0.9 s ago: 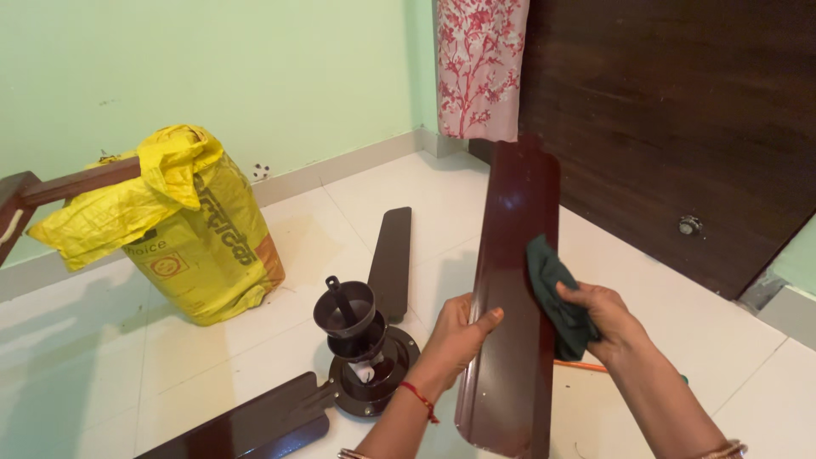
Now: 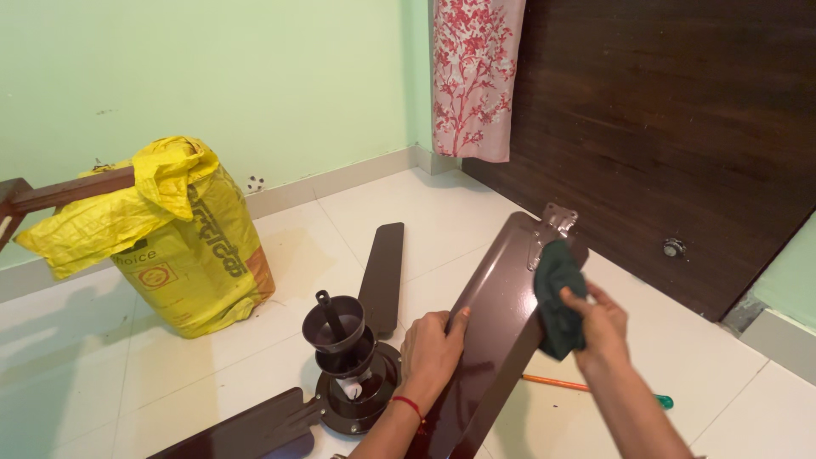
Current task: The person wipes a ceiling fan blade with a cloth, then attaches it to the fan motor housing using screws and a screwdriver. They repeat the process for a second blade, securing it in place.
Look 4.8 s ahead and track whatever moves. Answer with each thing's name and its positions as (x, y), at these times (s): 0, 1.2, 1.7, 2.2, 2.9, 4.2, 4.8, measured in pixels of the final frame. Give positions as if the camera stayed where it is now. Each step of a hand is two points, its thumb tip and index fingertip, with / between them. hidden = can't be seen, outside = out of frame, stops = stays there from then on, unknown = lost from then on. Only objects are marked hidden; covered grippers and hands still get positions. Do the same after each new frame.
glossy dark brown fan blade: (497, 334) (467, 389) (461, 398) (464, 398) (463, 401) (514, 366) (513, 356)
dark green cloth: (558, 296) (561, 289) (550, 294) (554, 291) (527, 322) (602, 264) (545, 255)
left hand: (466, 309)/(450, 348) (497, 348)/(463, 357) (500, 358)/(463, 364) (499, 362)/(461, 368) (500, 360)/(464, 365) (496, 410)/(490, 384) (483, 361)/(483, 371)
right hand: (565, 291)/(574, 277) (580, 316)/(566, 290) (564, 327)/(545, 296) (571, 322)/(550, 292) (531, 344)/(505, 321) (568, 264)/(548, 259) (528, 267)/(541, 233)

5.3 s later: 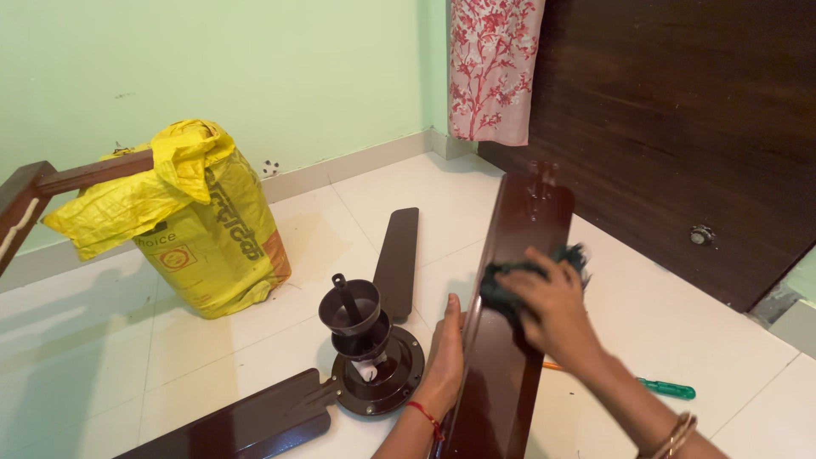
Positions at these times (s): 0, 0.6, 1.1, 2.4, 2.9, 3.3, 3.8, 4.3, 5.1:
glossy dark brown fan blade: (510, 319) (502, 310) (502, 297) (526, 291) (532, 294) (526, 294) (523, 294) (527, 297) (532, 301)
dark green cloth: (523, 283) (501, 317) (505, 414) (593, 376) (550, 367) (533, 363) (535, 356) (535, 394) (530, 379)
left hand: (449, 300)/(458, 310) (469, 310)/(484, 313) (470, 294)/(484, 299) (518, 305)/(521, 300) (510, 295)/(516, 326) (503, 298)/(512, 323) (499, 299)/(511, 322) (499, 301)/(504, 331) (500, 302)/(515, 315)
right hand: (522, 307)/(499, 277) (526, 344)/(500, 316) (518, 444)/(490, 424) (583, 350)/(574, 366) (568, 392)/(540, 361) (564, 382)/(530, 365) (561, 371)/(536, 352) (538, 414)/(527, 391) (522, 410)/(517, 383)

